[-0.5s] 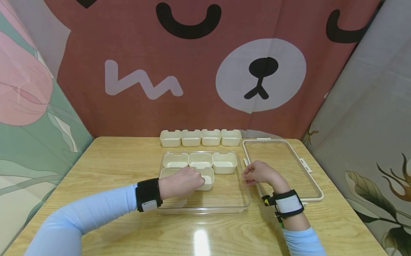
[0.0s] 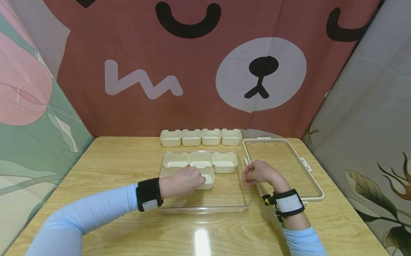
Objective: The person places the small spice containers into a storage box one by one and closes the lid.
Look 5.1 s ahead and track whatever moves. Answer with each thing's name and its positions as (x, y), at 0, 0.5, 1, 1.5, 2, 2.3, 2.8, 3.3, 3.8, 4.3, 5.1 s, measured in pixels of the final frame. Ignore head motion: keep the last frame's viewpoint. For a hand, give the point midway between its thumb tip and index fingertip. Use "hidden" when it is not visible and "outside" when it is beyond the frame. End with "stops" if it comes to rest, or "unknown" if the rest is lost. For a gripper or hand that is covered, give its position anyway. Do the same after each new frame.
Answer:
left hand: (197, 184) (197, 183) (195, 177) (185, 156) (173, 145) (170, 141) (170, 137) (167, 139) stops

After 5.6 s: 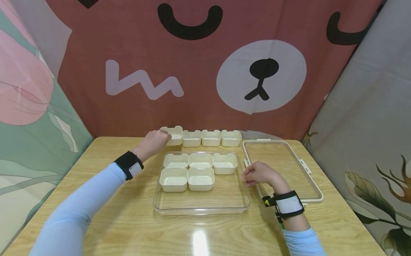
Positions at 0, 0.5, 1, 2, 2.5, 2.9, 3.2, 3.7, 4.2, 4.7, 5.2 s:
small cream spice container: (172, 136) (179, 136) (191, 139) (219, 157) (226, 167) (231, 171) (231, 174) (231, 178) stops
left hand: (169, 140) (175, 142) (186, 145) (211, 163) (217, 172) (223, 176) (223, 180) (223, 184) stops

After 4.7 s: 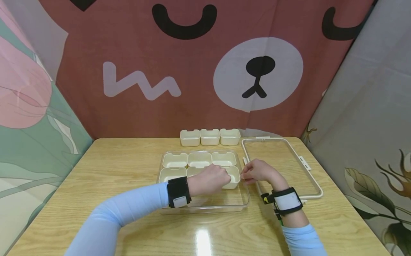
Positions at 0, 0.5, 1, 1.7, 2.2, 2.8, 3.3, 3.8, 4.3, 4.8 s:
left hand: (221, 184) (221, 184) (222, 184) (223, 183) (223, 183) (217, 162) (203, 146) (194, 139) (191, 134) (189, 135)

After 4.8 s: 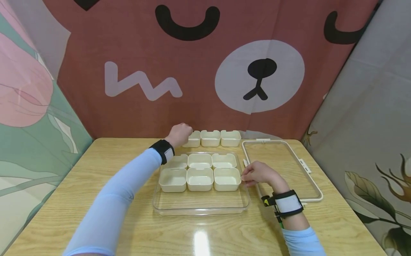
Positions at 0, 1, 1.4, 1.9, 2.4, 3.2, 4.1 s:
small cream spice container: (193, 139) (192, 139) (192, 139) (192, 139) (193, 132) (186, 131) (178, 149)
left hand: (190, 136) (188, 139) (190, 138) (190, 136) (189, 132) (180, 135) (171, 155)

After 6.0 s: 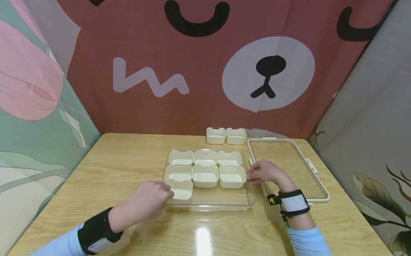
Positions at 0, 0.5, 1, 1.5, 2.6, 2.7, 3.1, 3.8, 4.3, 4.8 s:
left hand: (162, 199) (163, 200) (164, 202) (165, 200) (176, 189) (179, 185) (190, 165) (205, 136) (211, 129) (216, 127)

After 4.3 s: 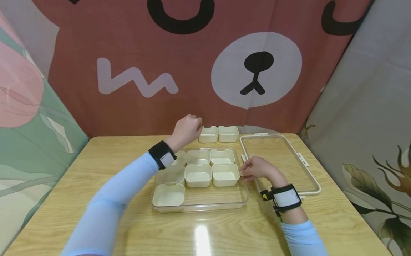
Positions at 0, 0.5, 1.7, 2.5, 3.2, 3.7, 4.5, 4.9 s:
left hand: (201, 128) (207, 126) (208, 134) (208, 134) (208, 132) (207, 130) (204, 137) (197, 147)

